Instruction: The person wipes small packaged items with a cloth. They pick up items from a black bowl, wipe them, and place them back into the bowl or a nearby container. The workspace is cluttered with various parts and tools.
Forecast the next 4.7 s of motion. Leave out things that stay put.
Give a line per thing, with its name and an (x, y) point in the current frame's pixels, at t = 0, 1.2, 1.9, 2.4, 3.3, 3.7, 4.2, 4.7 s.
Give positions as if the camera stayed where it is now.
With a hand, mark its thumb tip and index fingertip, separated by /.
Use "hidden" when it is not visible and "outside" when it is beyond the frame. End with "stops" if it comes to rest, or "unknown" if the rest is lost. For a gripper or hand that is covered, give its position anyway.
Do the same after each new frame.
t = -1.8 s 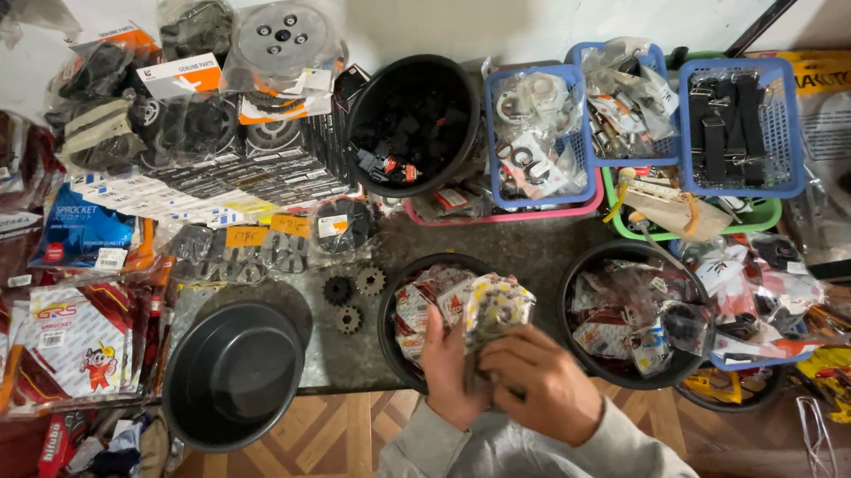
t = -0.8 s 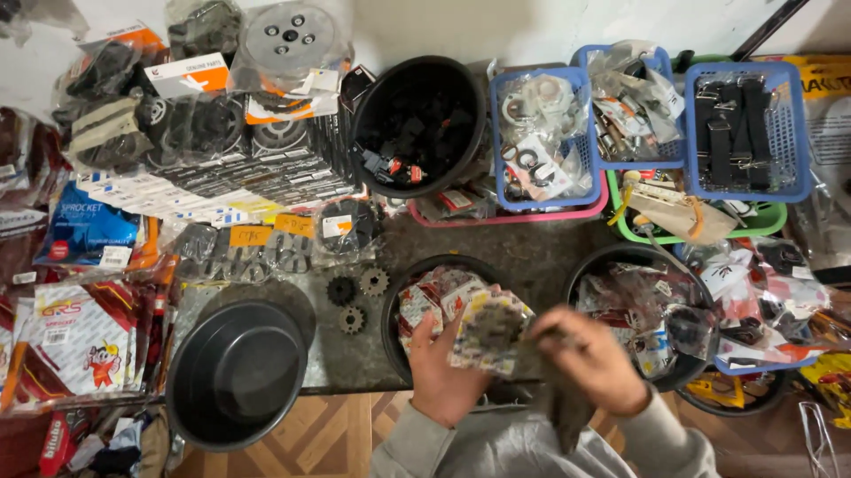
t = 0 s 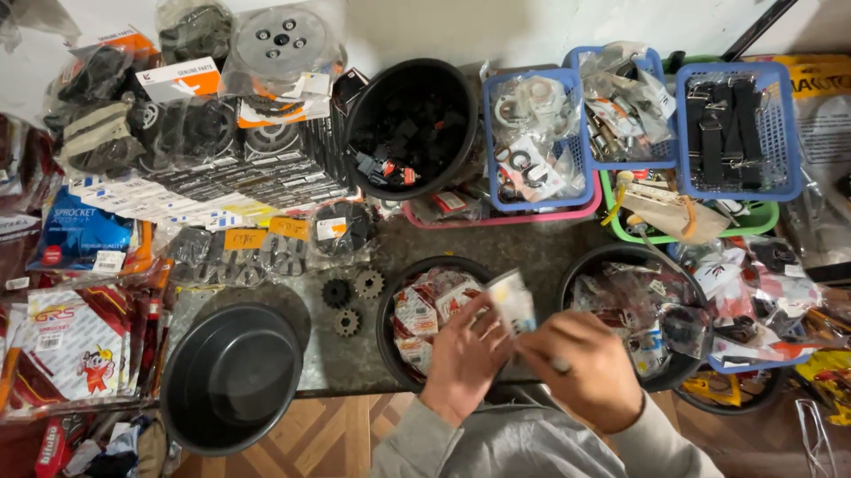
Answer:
grey-beige wiping cloth: (556, 372) (508, 366) (491, 363) (504, 309) (505, 298) (469, 350) (499, 280) (453, 359)
white packet with blue and yellow print: (511, 303) (464, 321) (491, 317) (481, 346) (478, 352) (480, 317) (459, 355) (425, 320)
left hand: (469, 307)/(490, 292) (416, 293)/(476, 262) (439, 300)/(504, 271) (447, 302)/(508, 283) (448, 300)/(505, 293) (434, 295)/(509, 278) (450, 300)/(510, 293) (407, 299)/(471, 272)
right hand: (524, 354)/(522, 348) (508, 385)/(491, 364) (496, 383)/(483, 361) (500, 326)/(498, 309) (512, 312)/(507, 292) (485, 376)/(466, 359) (510, 302)/(503, 281) (477, 383)/(456, 365)

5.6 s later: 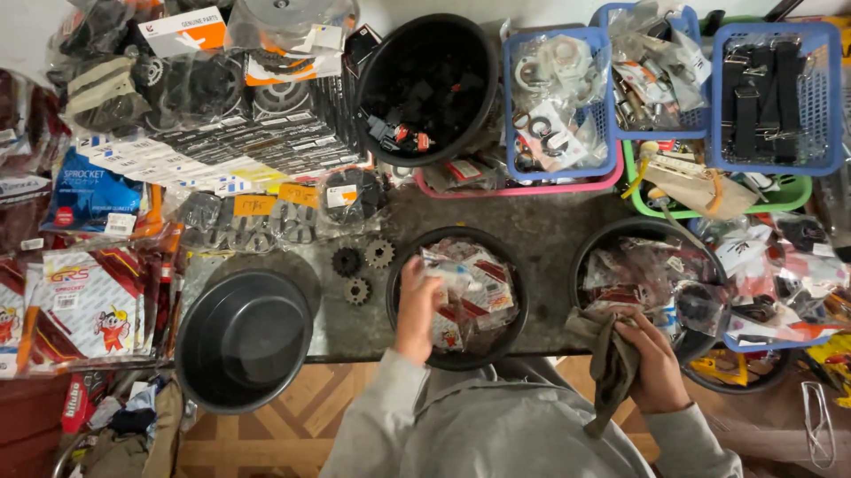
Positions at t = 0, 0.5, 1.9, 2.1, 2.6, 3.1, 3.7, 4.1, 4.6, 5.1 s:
grey-beige wiping cloth: (608, 361) (633, 373) (693, 324) (679, 321) (627, 319) (514, 346) (549, 246) (522, 307) (515, 274) (498, 308)
white packet with blue and yellow print: (449, 279) (457, 262) (505, 218) stops
sprocket in clear and red packet: hidden (650, 271) (682, 260) (667, 257) (607, 256) (477, 258) (510, 285) (524, 255) (538, 263) (521, 260)
black bowl of red and white packets: (457, 297) (457, 297) (465, 284) (474, 279) (507, 263) stops
left hand: (434, 284)/(426, 256) (459, 306)/(460, 268) (408, 315)/(405, 297) (419, 307)/(413, 285) (437, 285)/(434, 284) (463, 236)/(509, 218) (501, 252)/(535, 239) (474, 220)/(543, 207) (499, 234)/(556, 220) (468, 223)/(536, 209)
right hand: (627, 327)/(611, 308) (635, 330)/(610, 330) (710, 293)/(702, 273) (696, 287)/(687, 269) (634, 286)/(623, 262) (545, 327)/(519, 312) (539, 281)/(559, 236) (523, 339)/(512, 300) (521, 305)/(510, 267) (496, 334)/(484, 294)

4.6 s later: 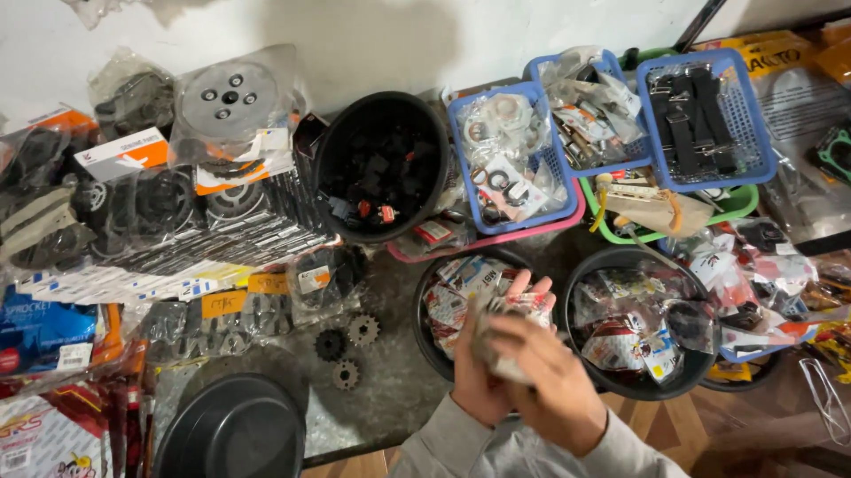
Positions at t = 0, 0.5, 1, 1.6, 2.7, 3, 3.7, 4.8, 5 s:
grey-beige wiping cloth: (497, 345) (489, 386) (499, 378) (490, 367) (491, 376) (493, 378) (500, 310) (553, 374) (553, 407)
sprocket in clear and red packet: (516, 319) (499, 321) (502, 318) (477, 312) (477, 315) (479, 320) (494, 353) (491, 355) (495, 365)
left hand: (472, 302)/(524, 276) (439, 300)/(502, 270) (446, 301)/(508, 271) (425, 294)/(480, 261) (423, 298)/(488, 265) (422, 301)/(487, 271) (448, 322)/(498, 309) (470, 352)/(482, 330) (468, 343)/(481, 335)
right hand: (511, 375)/(491, 341) (493, 413)/(472, 376) (496, 400)/(480, 372) (498, 405)/(468, 368) (501, 399)/(477, 364) (505, 397)/(486, 380) (514, 333)/(490, 302) (549, 313)/(524, 313) (523, 370)/(514, 348)

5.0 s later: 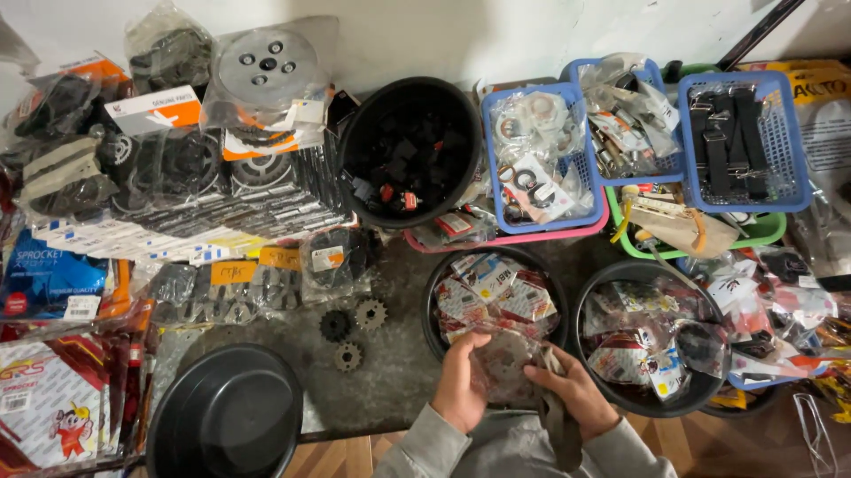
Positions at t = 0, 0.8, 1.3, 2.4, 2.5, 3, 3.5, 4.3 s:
grey-beige wiping cloth: (558, 412) (476, 466) (535, 347) (500, 333) (519, 330) (518, 311) (504, 319) (486, 358)
sprocket in clear and red packet: (505, 364) (484, 347) (481, 345) (481, 344) (486, 346) (494, 341) (484, 341) (484, 318)
left hand: (481, 339)/(494, 332) (459, 313)/(504, 295) (455, 310)/(499, 299) (452, 319)/(505, 310) (454, 318)/(507, 309) (463, 318)/(505, 308) (458, 317)/(512, 306) (434, 315)/(477, 307)
right hand: (532, 372)/(525, 349) (476, 474)/(458, 451) (552, 345)/(549, 297) (506, 362)/(498, 321) (514, 350)/(509, 310) (519, 325)/(510, 285) (505, 335)/(497, 301) (487, 391)/(479, 342)

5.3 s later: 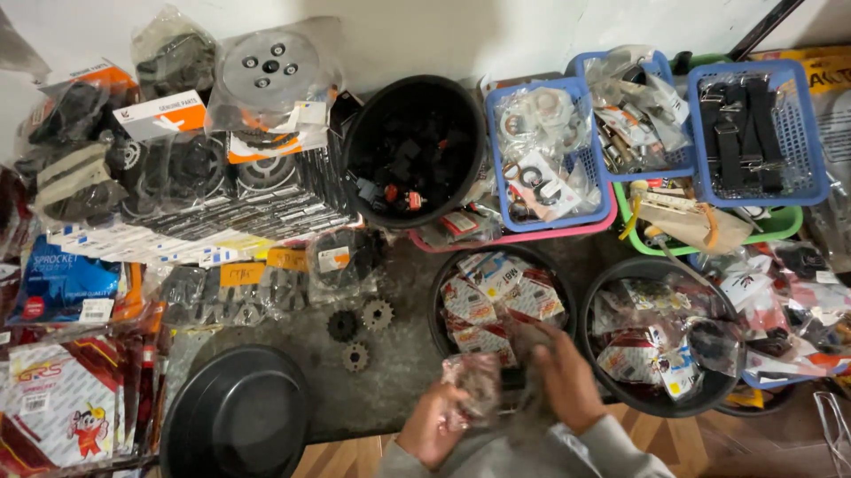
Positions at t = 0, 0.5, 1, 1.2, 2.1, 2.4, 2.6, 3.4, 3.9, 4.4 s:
grey-beige wiping cloth: (529, 365) (622, 394) (618, 407) (626, 413) (654, 347) (671, 379) (669, 417) (565, 339) (557, 329) (571, 317)
sprocket in clear and red packet: (472, 385) (534, 341) (534, 341) (534, 341) (534, 341) (534, 341) (534, 341) hidden hidden hidden
clear packet with yellow-dotted print: hidden hidden hidden hidden (683, 295) (669, 314) (618, 336) (533, 349) (531, 340) (536, 340)
left hand: (461, 395)/(483, 359) (467, 315)/(462, 278) (534, 416)/(530, 383) (523, 414)/(516, 386) (517, 398)/(511, 370) (522, 386)/(520, 360) (547, 378)/(559, 374) (526, 312)/(558, 308) (518, 315)/(547, 310) (510, 322)/(546, 310)
right hand: (542, 353)/(539, 325) (638, 363)/(631, 339) (633, 375)/(627, 355) (642, 384)/(636, 366) (686, 311)/(666, 301) (695, 335)/(669, 323) (678, 369)/(639, 344) (566, 367)/(567, 320) (553, 355)/(571, 313) (561, 332)/(581, 298)

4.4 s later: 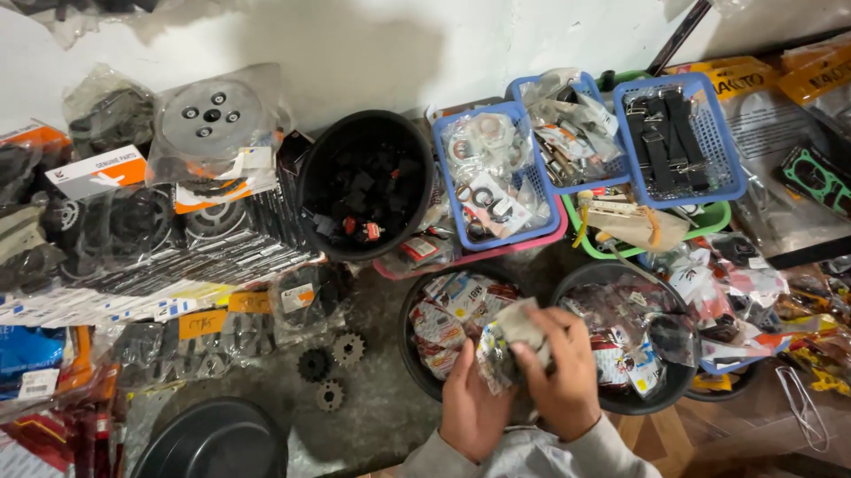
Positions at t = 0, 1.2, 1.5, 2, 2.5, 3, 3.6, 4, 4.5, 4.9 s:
grey-beige wiping cloth: (524, 332) (522, 351) (543, 378) (582, 382) (604, 383) (608, 385) (622, 386) (557, 345) (498, 356) (510, 340)
clear packet with yellow-dotted print: (496, 358) (491, 365) (501, 368) (508, 365) (522, 354) (519, 351) (525, 364) (503, 338) (510, 322) (492, 336)
left hand: (469, 343)/(503, 326) (484, 359)/(501, 335) (477, 348)/(493, 332) (453, 339)/(481, 334) (491, 356)/(495, 366) (497, 360)/(518, 347) (503, 374)/(529, 352) (479, 322)/(504, 297) (460, 329)/(500, 298) (467, 337)/(505, 309)
right hand: (517, 348)/(530, 312) (517, 369)/(526, 334) (533, 365)/(525, 331) (581, 353)/(574, 327) (608, 332)/(587, 332) (608, 333)/(587, 332) (613, 336)/(579, 323) (559, 333)/(565, 289) (486, 374)/(493, 332) (498, 351)/(505, 317)

